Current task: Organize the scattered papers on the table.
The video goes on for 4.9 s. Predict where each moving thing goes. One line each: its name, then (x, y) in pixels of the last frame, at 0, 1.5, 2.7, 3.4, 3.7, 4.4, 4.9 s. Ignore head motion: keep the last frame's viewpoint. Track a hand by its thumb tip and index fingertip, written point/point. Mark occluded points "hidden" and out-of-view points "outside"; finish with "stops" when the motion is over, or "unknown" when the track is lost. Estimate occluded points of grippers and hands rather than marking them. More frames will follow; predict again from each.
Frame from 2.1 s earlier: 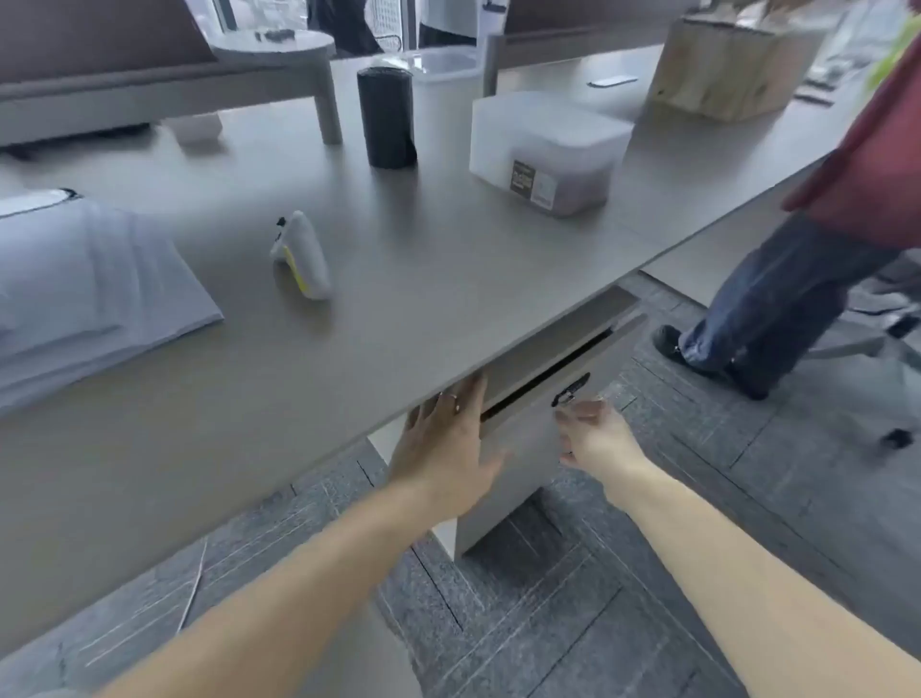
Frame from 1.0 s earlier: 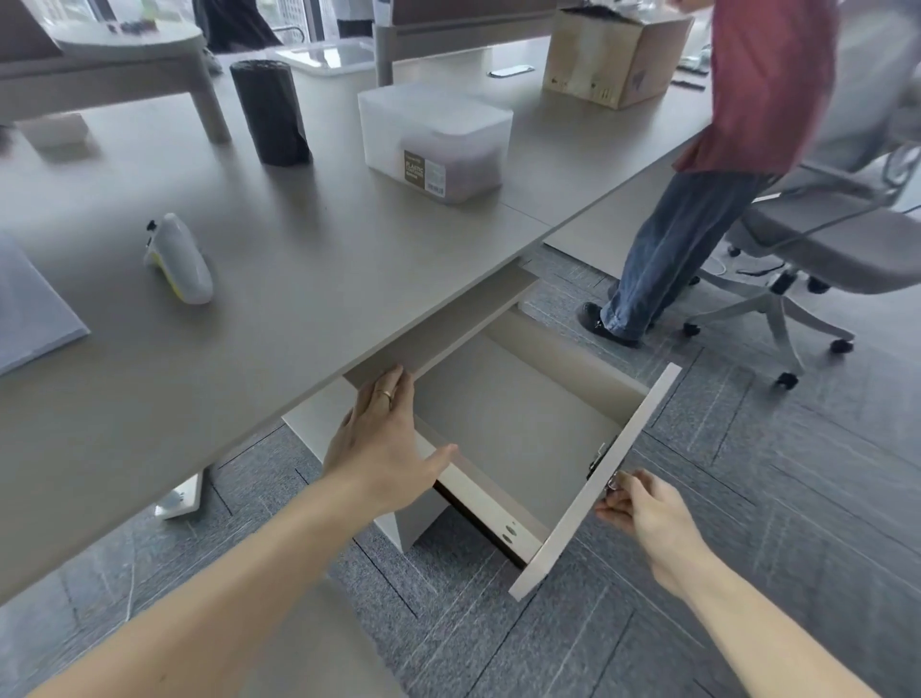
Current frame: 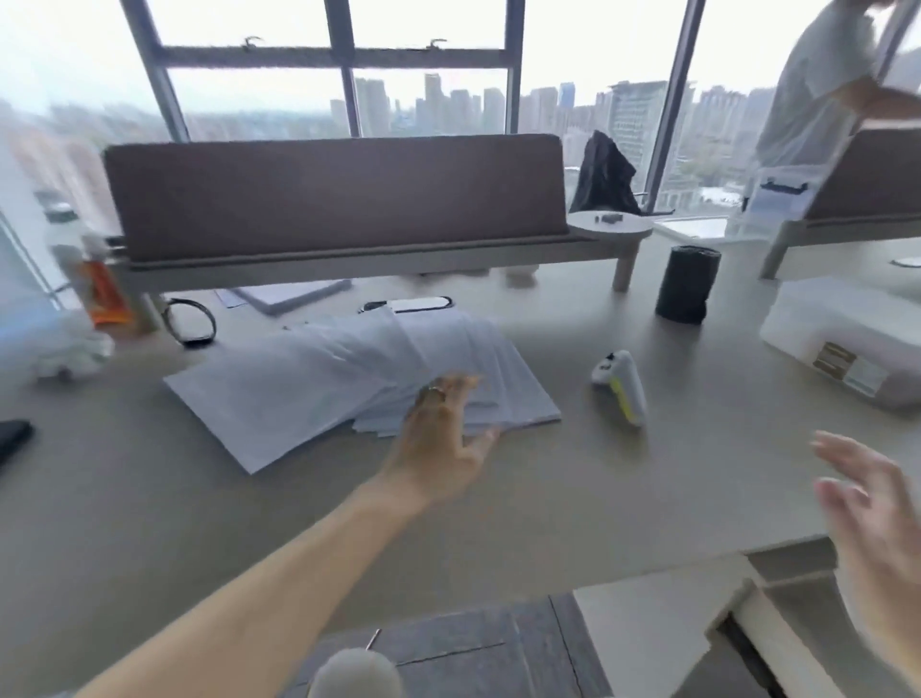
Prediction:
stack of white papers: (367, 377) (369, 370) (465, 384) (457, 392) (449, 391) (355, 248) (359, 294)
left hand: (492, 426)/(477, 380) (326, 407)/(311, 366) (414, 366)/(418, 372) (401, 380)/(407, 380) (392, 378)/(397, 351) (312, 285)/(287, 261) (311, 285)/(288, 243)
right hand: (848, 485)/(828, 442) (384, 374)/(416, 366) (498, 370)/(536, 373) (468, 364)/(485, 368) (470, 373)/(500, 341) (406, 271)/(413, 239) (411, 270)/(429, 245)

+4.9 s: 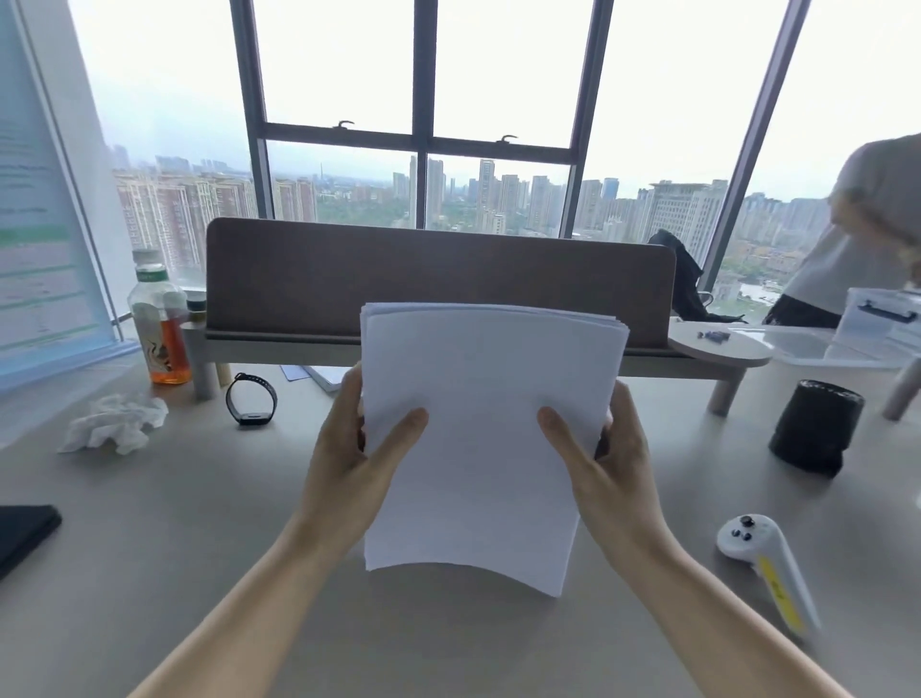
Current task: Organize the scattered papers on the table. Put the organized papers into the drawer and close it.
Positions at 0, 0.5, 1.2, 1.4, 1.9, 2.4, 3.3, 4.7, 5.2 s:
stack of white papers: (484, 439) (498, 447) (493, 448) (498, 448) (484, 442) (482, 443) (486, 441) (490, 485) outside
left hand: (421, 415)/(402, 362) (427, 331)/(369, 239) (430, 401)/(406, 335) (417, 440)/(428, 402) (399, 465)/(404, 440) (398, 487)/(410, 449) (386, 472)/(392, 464) (374, 494)/(388, 448) (853, 558)/(869, 503)
right hand: (545, 411)/(568, 382) (562, 418)/(561, 388) (576, 423)/(564, 391) (583, 433)/(581, 422) (551, 468)/(548, 456) (545, 507)/(543, 493) (560, 483)/(550, 480) (605, 509)/(598, 466) outside

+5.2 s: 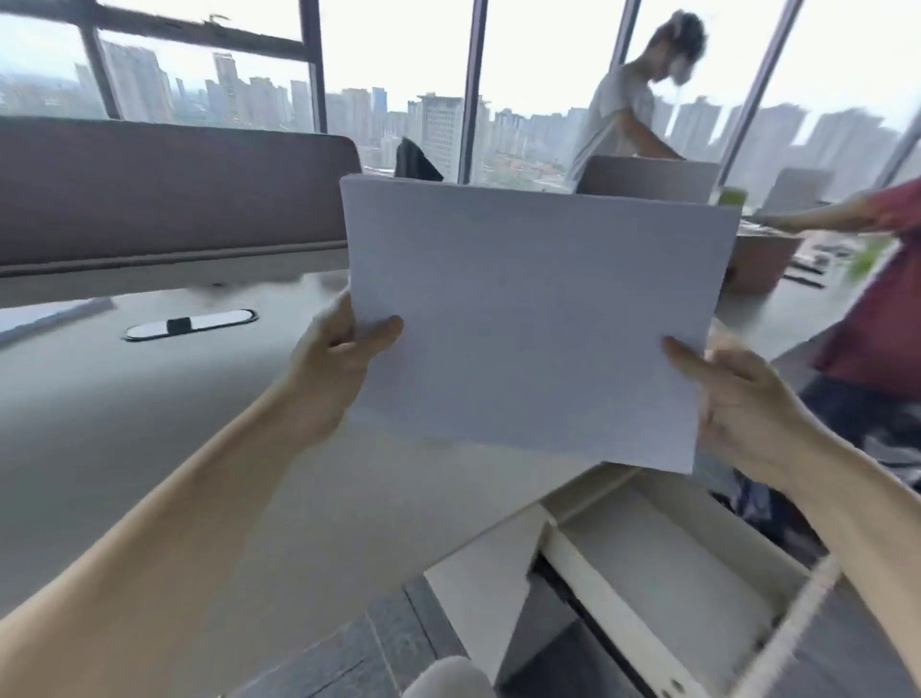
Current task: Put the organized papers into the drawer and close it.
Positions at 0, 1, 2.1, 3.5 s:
beige cabinet drawer: (676, 583) (676, 583) (676, 583) (677, 550)
stack of white papers: (532, 319) (729, 540) (649, 552) (648, 533)
left hand: (393, 331)/(405, 294) (589, 506)/(596, 467) (596, 512)/(601, 469) (607, 508)/(602, 471)
right hand: (658, 338)/(643, 315) (804, 586)/(796, 577) (672, 583)/(670, 581) (721, 551)/(706, 533)

